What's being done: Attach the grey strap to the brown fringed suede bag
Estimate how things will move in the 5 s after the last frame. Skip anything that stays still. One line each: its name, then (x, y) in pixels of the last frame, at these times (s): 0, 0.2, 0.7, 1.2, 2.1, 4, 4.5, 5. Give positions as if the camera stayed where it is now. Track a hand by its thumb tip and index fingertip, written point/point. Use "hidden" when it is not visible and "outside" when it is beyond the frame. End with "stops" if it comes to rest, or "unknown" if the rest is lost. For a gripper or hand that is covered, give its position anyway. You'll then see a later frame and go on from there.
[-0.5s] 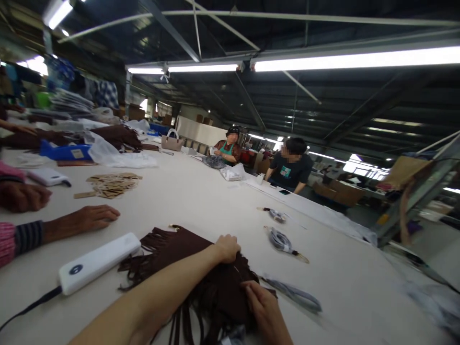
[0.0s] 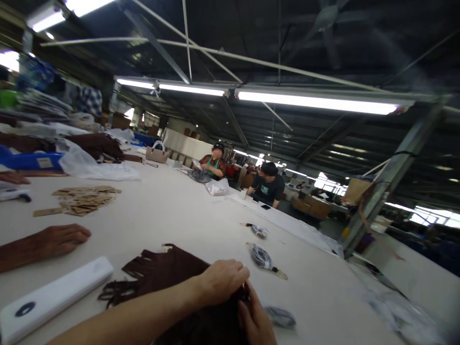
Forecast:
brown fringed suede bag: (188, 292) (185, 295) (193, 321) (210, 262) (200, 277) (199, 280) (199, 278) (203, 273)
left hand: (238, 283)/(240, 283) (229, 283)/(237, 282) (179, 259)/(192, 257) (217, 235)/(214, 240) (195, 278)/(195, 281) (229, 306)/(239, 283) (230, 298)/(239, 280) (228, 289)/(239, 282)
right hand: (242, 299)/(240, 283) (245, 300)/(239, 292) (251, 302)/(246, 296) (264, 294)/(267, 279) (277, 305)/(277, 314) (248, 315)/(238, 296) (246, 317)/(238, 298) (252, 308)/(244, 292)

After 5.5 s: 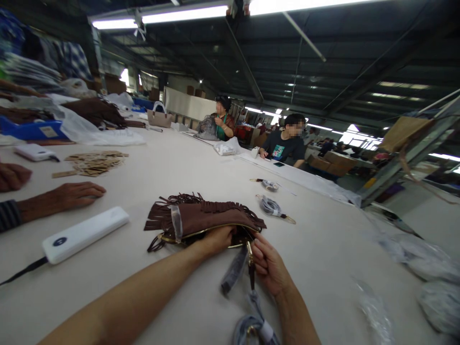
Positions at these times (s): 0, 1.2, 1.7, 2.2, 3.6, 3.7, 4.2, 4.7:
coiled grey strap: (254, 331) (253, 329) (252, 323) (251, 322) (241, 316) (240, 313) (244, 303) (243, 300)
right hand: (255, 239)/(255, 237) (254, 240)/(252, 235) (250, 237)/(250, 236) (247, 239)/(246, 244) (242, 241)/(241, 237) (246, 241)/(242, 238) (253, 234)/(257, 236) (253, 238)/(254, 230)

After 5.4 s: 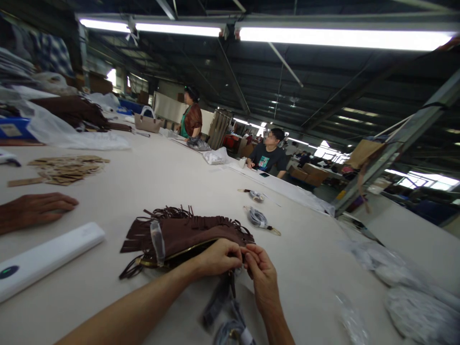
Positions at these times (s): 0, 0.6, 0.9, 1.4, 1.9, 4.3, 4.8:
brown fringed suede bag: (190, 237) (190, 237) (190, 237) (190, 235) (190, 235) (192, 265) (185, 271)
left hand: (239, 264)/(239, 266) (239, 261)/(239, 263) (241, 262)/(238, 264) (237, 252)/(237, 253) (235, 252)/(236, 254) (188, 274)/(194, 277) (142, 338)/(161, 303)
right hand: (247, 253)/(247, 247) (247, 252)/(243, 250) (245, 252)/(242, 255) (246, 252)/(243, 254) (243, 253)/(240, 256) (168, 276)/(170, 282) outside/(150, 292)

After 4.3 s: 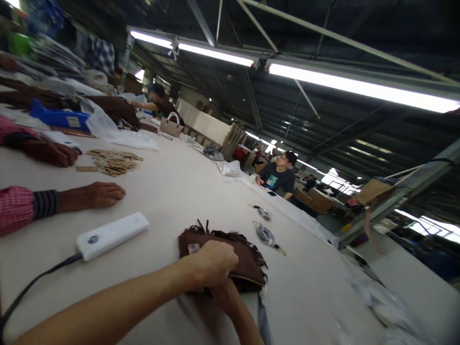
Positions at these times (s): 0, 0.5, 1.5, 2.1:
brown fringed suede bag: (226, 261) (220, 262) (220, 257) (217, 258)
left hand: (227, 266)/(229, 270) (188, 308)/(199, 286) (223, 283)/(219, 285) (219, 275)/(213, 283)
right hand: (208, 265)/(206, 271) (192, 317)/(202, 273) (245, 270)/(236, 273) (239, 267)/(233, 282)

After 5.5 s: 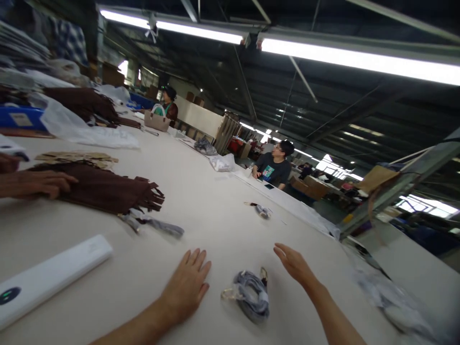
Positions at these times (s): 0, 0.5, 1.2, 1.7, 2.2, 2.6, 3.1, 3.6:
coiled grey strap: (251, 294) (251, 294) (251, 294) (251, 294) outside outside outside outside
coiled grey strap: (262, 211) (262, 211) (253, 234) (247, 292) stops
small clear plastic wrapper: outside outside outside outside outside outside (324, 334) outside
left hand: (205, 286)/(211, 263) (200, 286)/(212, 264) (199, 283)/(211, 262) (197, 267)/(205, 255) outside outside outside outside

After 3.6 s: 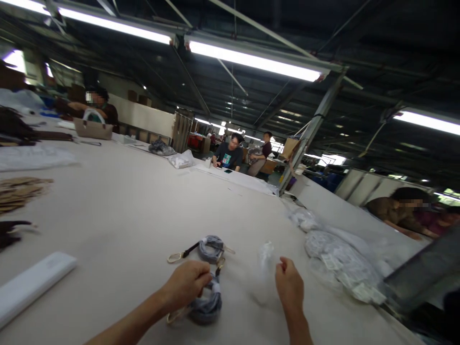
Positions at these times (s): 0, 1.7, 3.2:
coiled grey strap: (205, 301) (205, 301) (182, 290)
left hand: (210, 277)/(202, 288) (203, 249)/(199, 259) (198, 255)/(198, 252)
right hand: (274, 260)/(276, 257) (255, 257)/(250, 246) (214, 262)/(215, 279)

